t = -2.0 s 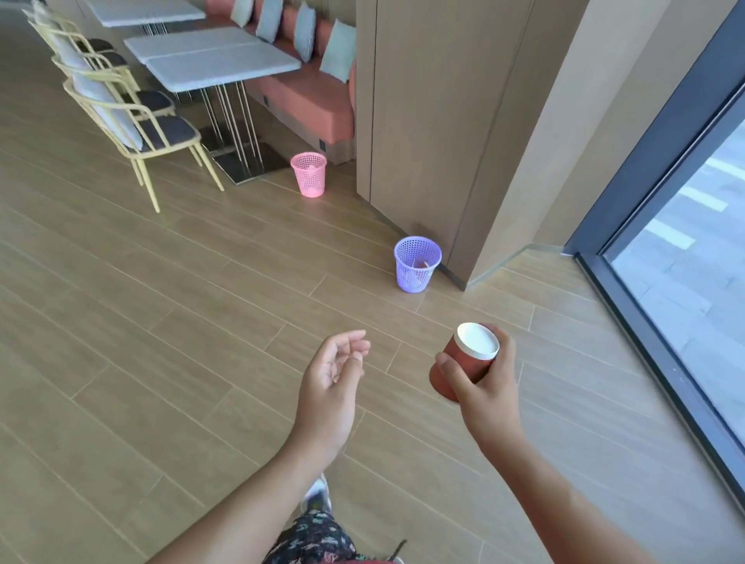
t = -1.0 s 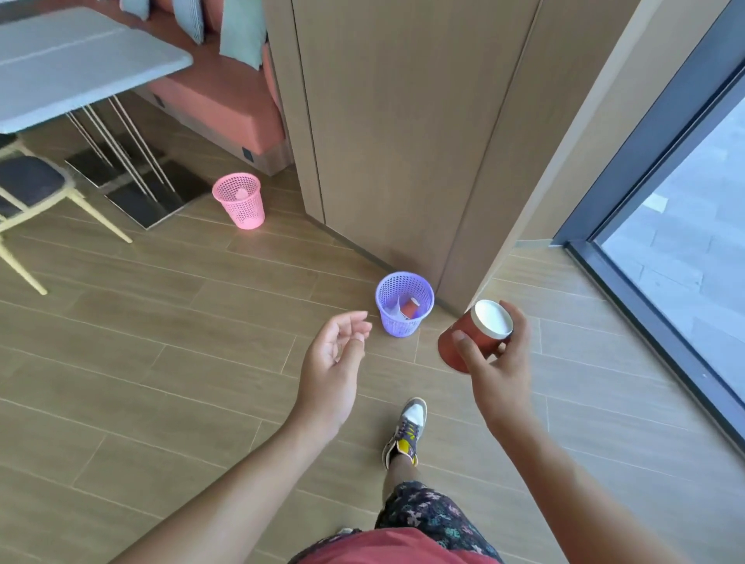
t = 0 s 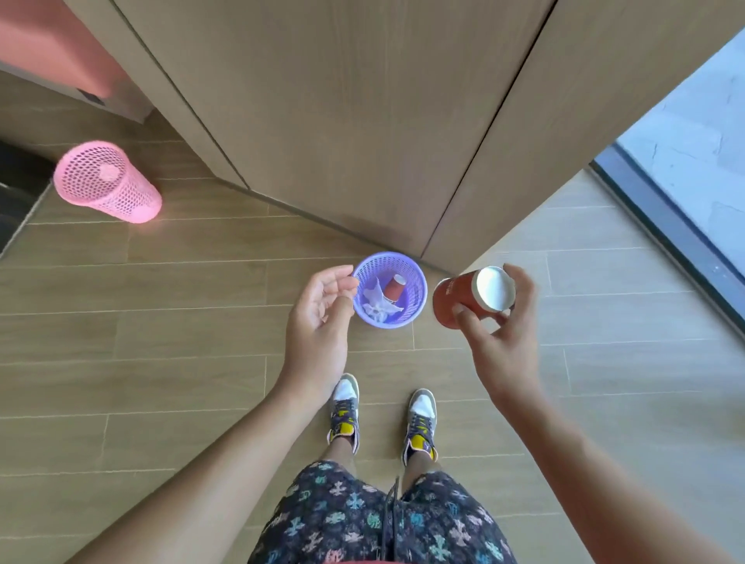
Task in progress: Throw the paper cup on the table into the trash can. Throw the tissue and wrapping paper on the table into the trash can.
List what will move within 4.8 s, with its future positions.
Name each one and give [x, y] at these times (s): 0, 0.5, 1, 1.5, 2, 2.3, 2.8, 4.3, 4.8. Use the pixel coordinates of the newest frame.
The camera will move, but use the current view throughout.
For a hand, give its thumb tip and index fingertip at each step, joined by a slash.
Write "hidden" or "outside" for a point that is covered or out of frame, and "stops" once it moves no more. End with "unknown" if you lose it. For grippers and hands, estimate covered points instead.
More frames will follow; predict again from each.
red paper cup: [473, 297] [434, 305] [388, 310] [388, 310] [388, 310] [388, 310] hidden hidden hidden
left hand: [346, 296]/[352, 272] [346, 270]/[353, 256] [324, 277]/[331, 263] [337, 264]/[345, 250] [334, 201]/[355, 176] [400, 197]/[432, 169] outside unknown
right hand: [460, 310]/[494, 269] [410, 292]/[438, 265] [409, 295]/[443, 279] [425, 290]/[451, 273] [550, 253]/[558, 225] [662, 287]/[668, 250] outside unknown

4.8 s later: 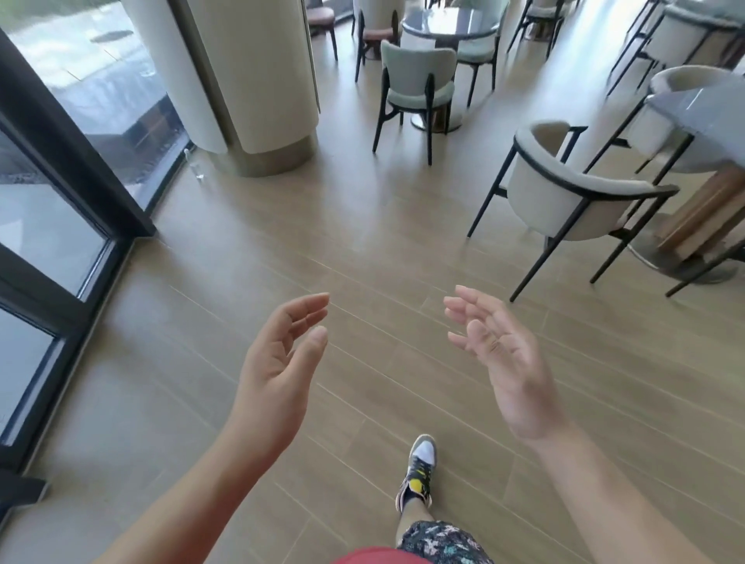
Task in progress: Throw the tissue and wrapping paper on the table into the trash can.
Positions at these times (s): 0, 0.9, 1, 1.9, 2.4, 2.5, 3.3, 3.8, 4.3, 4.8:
left hand: [318, 329]/[327, 298] [412, 70]/[416, 63] [412, 51]/[417, 45] outside outside outside outside outside outside outside
right hand: [473, 320]/[454, 290] [486, 54]/[480, 56] [482, 31]/[478, 40] outside outside outside outside outside outside outside

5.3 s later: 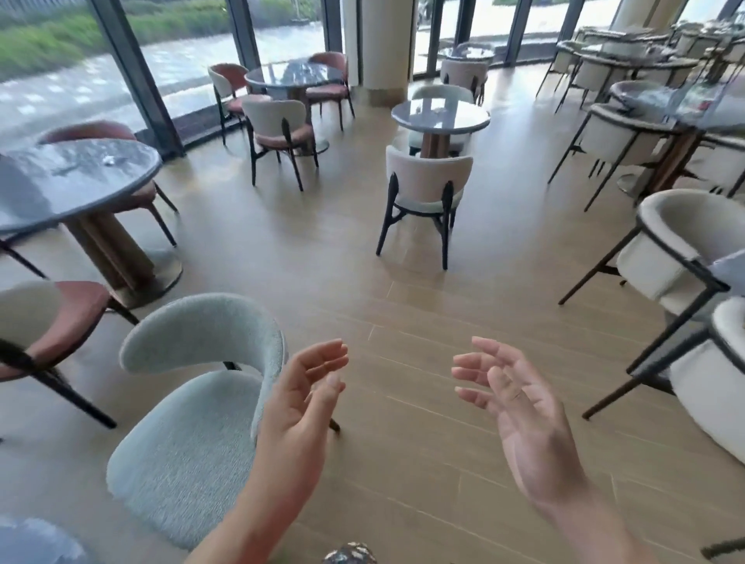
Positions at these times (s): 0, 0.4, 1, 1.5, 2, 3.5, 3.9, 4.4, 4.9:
left hand: [337, 377]/[340, 348] [305, 234]/[308, 221] [274, 151]/[276, 144] [265, 111]/[263, 107] [221, 107]/[218, 105] [107, 95]/[103, 93] [73, 98]/[71, 97] [64, 105]/[60, 104] [64, 111]/[59, 109]
right hand: [496, 375]/[472, 346] [390, 206]/[388, 209] [327, 125]/[325, 139] [300, 100]/[293, 103] [251, 95]/[244, 98] [120, 90]/[115, 94] [92, 92]/[88, 95] [88, 129]/[86, 133] [113, 166]/[103, 165]

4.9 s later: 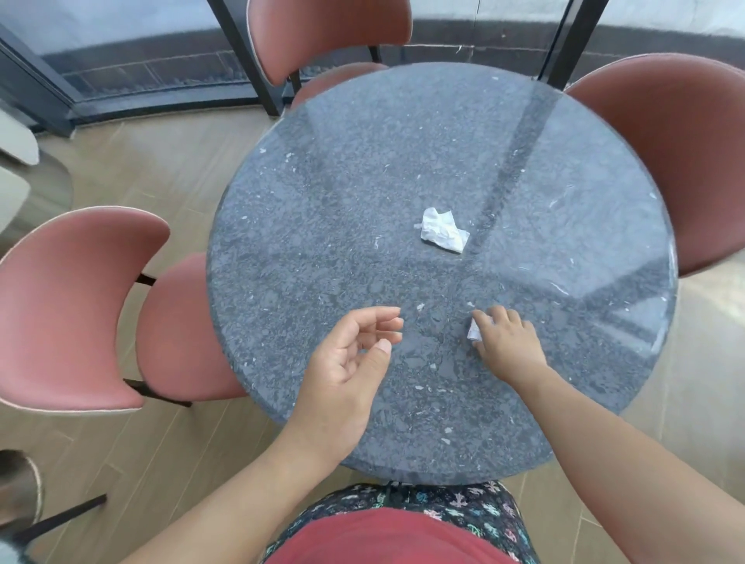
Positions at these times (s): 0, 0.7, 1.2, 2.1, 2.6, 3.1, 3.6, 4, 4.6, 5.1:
white tissue: [443, 230] [443, 230] [444, 228] [407, 290] [316, 387] outside outside hidden hidden hidden
orange and white wrapper: [476, 329] [533, 309] [524, 282] [501, 286] [377, 361] outside hidden hidden hidden hidden
left hand: [386, 343]/[398, 318] [417, 296]/[432, 275] [452, 250]/[460, 232] [393, 278]/[399, 258] [266, 405]/[271, 378] outside unknown
right hand: [474, 340]/[477, 311] [539, 297]/[536, 275] [540, 270]/[533, 258] [523, 249]/[501, 255] [373, 326]/[362, 330] outside unknown

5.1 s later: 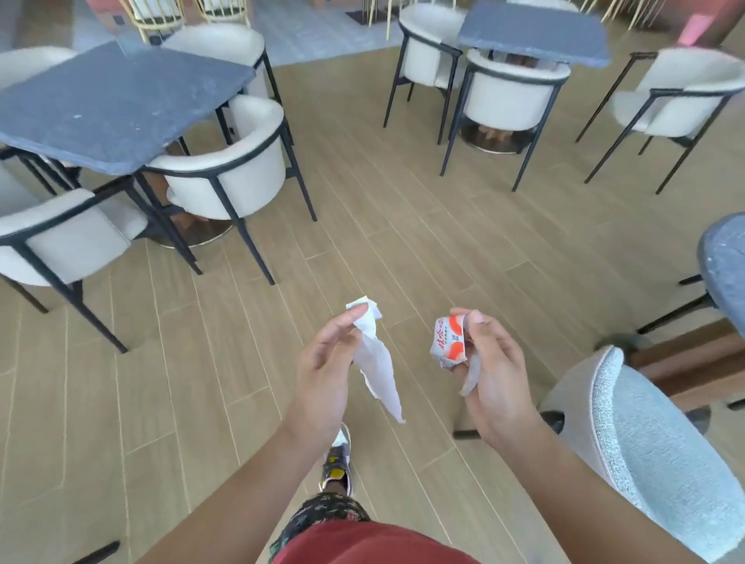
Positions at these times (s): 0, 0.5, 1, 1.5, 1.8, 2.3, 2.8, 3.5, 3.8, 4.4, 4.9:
white tissue: [374, 357] [399, 194] [523, 127] [620, 95] [644, 72] [676, 49] outside outside outside outside outside
orange and white wrapper: [451, 343] [454, 202] [563, 138] [647, 108] [671, 73] [702, 49] outside outside outside outside outside
left hand: [354, 333]/[370, 313] [387, 177]/[401, 166] [519, 115]/[536, 104] [615, 88]/[632, 78] [641, 66]/[657, 58] [676, 43]/[692, 38] outside outside outside outside outside
right hand: [470, 318]/[450, 322] [470, 181]/[455, 192] [581, 124]/[566, 129] [667, 96]/[650, 101] [688, 61]/[673, 70] [719, 40]/[705, 45] outside outside outside outside outside

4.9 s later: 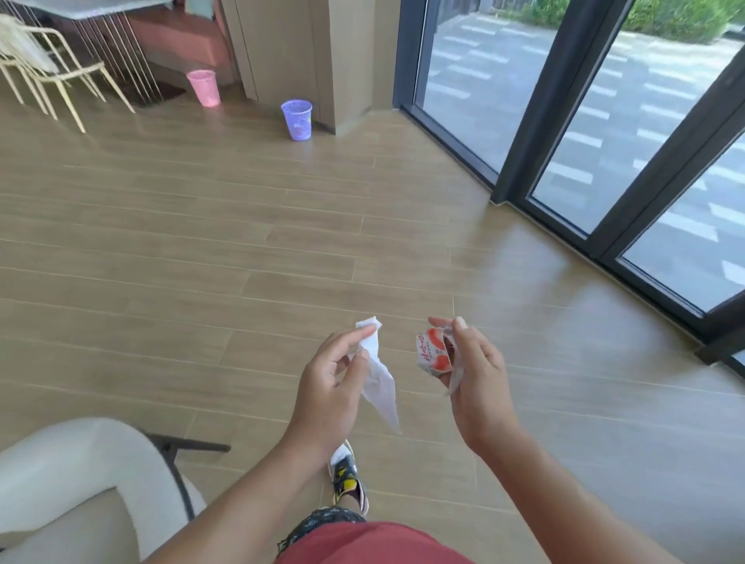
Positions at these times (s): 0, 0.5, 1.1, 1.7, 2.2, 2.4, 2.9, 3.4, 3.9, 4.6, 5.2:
white tissue: [378, 374] [324, 182] [329, 94] [317, 58] [293, 26] [292, 24] [294, 0] outside outside [277, 40] [286, 80]
orange and white wrapper: [436, 352] [365, 173] [354, 85] [335, 51] [310, 18] [308, 17] outside outside outside [292, 31] [298, 71]
left hand: [362, 351]/[379, 328] [314, 177]/[323, 157] [320, 88]/[327, 74] [311, 54]/[315, 43] [287, 24]/[291, 15] [286, 20]/[290, 12] outside outside outside [274, 38]/[276, 38] [281, 80]/[283, 79]
right hand: [451, 318]/[427, 326] [375, 150]/[360, 161] [358, 68]/[349, 78] [339, 39]/[332, 45] [312, 7]/[308, 16] [311, 7]/[307, 15] outside outside outside [293, 27]/[291, 31] [298, 67]/[297, 71]

